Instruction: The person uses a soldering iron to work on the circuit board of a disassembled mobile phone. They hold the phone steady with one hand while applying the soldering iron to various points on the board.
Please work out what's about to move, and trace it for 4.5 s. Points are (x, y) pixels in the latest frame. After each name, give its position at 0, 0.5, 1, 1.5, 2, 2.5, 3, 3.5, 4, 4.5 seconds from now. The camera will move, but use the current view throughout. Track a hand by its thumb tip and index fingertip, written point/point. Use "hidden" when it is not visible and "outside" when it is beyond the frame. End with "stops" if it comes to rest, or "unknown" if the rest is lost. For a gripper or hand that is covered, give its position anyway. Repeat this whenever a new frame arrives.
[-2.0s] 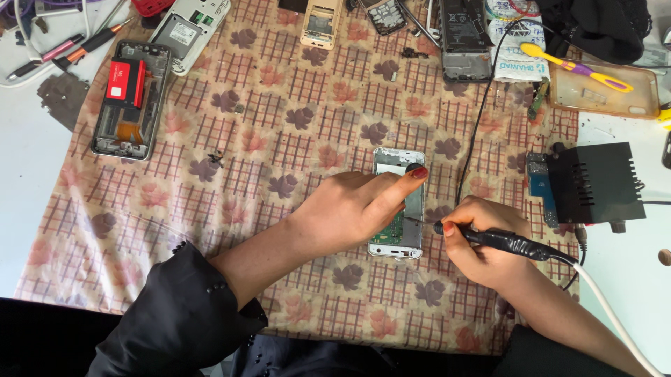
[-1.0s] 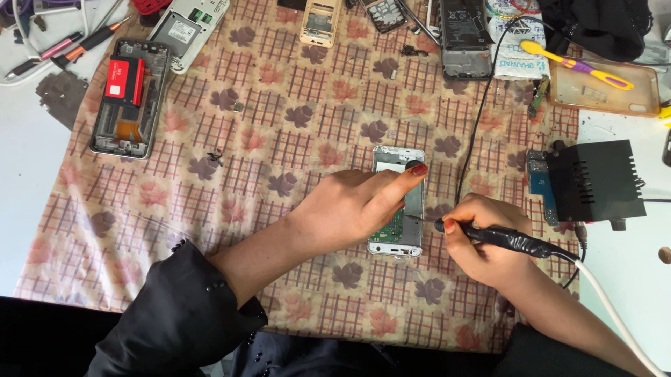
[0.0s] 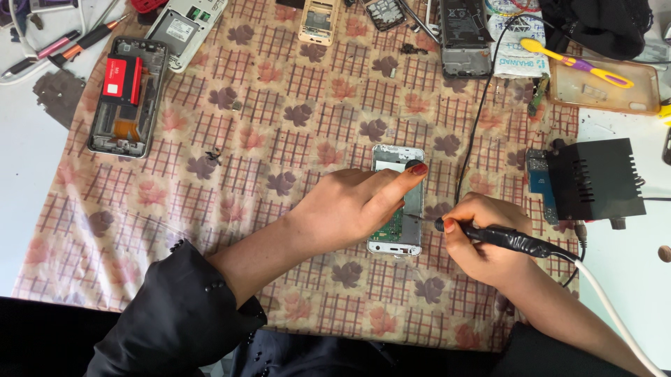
left hand: (390, 200)/(419, 163) (390, 199)/(419, 164) (392, 198)/(418, 164) (391, 199)/(418, 163) (391, 200)/(418, 162) (391, 199)/(417, 162) (390, 199)/(418, 164) (387, 202)/(422, 171) (404, 213)/(422, 170) (404, 216)/(425, 171)

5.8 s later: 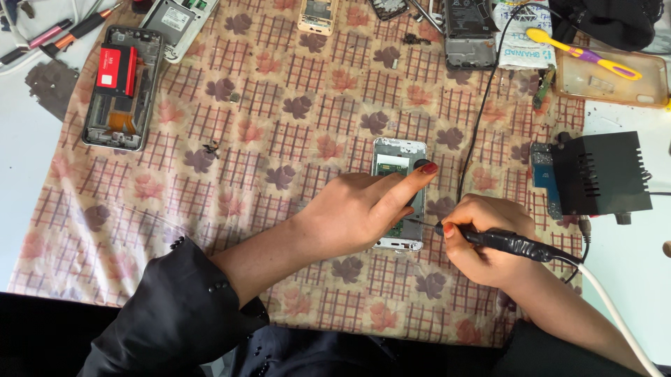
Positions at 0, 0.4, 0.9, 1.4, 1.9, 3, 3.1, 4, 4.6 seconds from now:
green and black screwdriver: (417, 170) (416, 170) (418, 170) (417, 169) (416, 169) (406, 187) (407, 187) (393, 170) (396, 174)
left hand: (408, 212)/(430, 165) (408, 212)/(429, 165) (408, 213)/(428, 164) (408, 214)/(428, 164) (408, 213)/(427, 165) (405, 211)/(416, 152) (405, 211)/(416, 151) (394, 195)/(393, 127) (395, 199)/(400, 135)

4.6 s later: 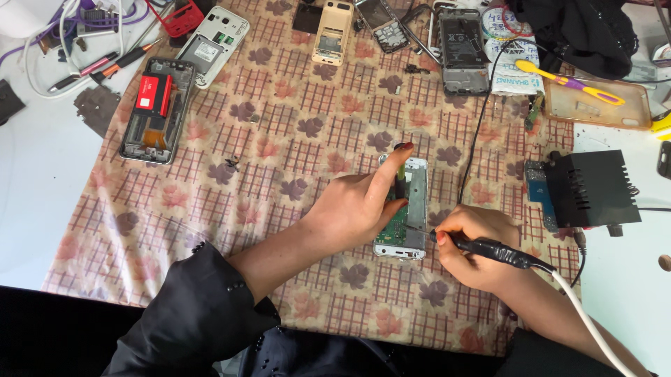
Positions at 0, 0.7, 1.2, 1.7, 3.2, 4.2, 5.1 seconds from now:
black taped soldering iron: (491, 249) (496, 236) (491, 243) (490, 245) (492, 236) (496, 228) (488, 234)

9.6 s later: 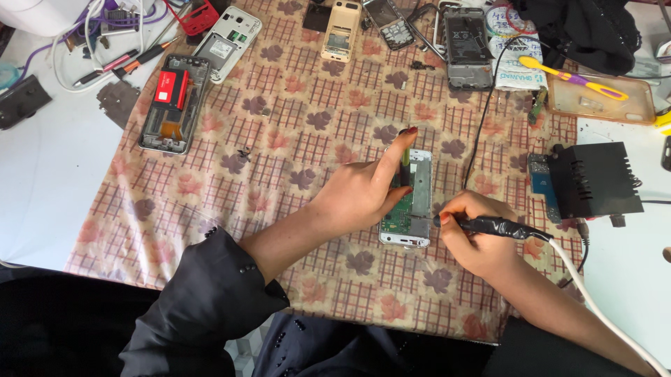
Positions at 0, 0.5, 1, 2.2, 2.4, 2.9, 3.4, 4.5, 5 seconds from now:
black taped soldering iron: (490, 225) (486, 229) (486, 231) (480, 250) (479, 250) (481, 247) (489, 243) stops
right hand: (443, 213)/(448, 217) (441, 216)/(446, 219) (439, 221)/(445, 226) (433, 231)/(440, 234) (431, 232)/(438, 234) (433, 229)/(439, 232) (439, 227)/(444, 229) stops

